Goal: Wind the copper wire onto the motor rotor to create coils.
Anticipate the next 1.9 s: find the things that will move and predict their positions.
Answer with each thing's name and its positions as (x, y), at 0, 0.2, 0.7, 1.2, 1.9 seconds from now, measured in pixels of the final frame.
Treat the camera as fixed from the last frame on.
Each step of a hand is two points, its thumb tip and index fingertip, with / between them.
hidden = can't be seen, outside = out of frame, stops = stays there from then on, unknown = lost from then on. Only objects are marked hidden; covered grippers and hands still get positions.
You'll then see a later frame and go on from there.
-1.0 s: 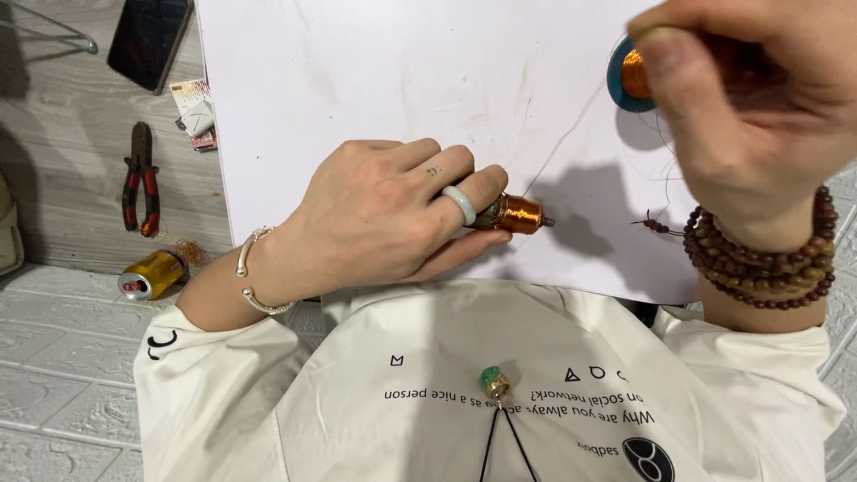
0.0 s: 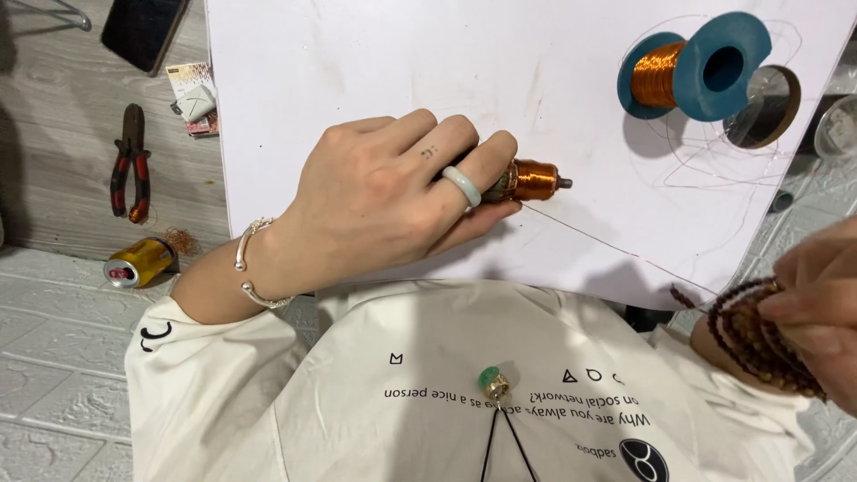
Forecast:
motor rotor with copper coils: (518, 179) (519, 191) (527, 218) (533, 218) (535, 206)
thin copper wire strand: (629, 254) (630, 230) (704, 167) (644, 201) (560, 249)
left hand: (523, 198)/(490, 149) (519, 210)/(493, 153) (526, 234)/(508, 176) (541, 240)/(511, 181) (537, 208)/(519, 174)
right hand: (773, 281)/(794, 311) (740, 243)/(724, 242) (742, 144)/(742, 121) (602, 227)/(573, 198) (595, 255)/(591, 258)

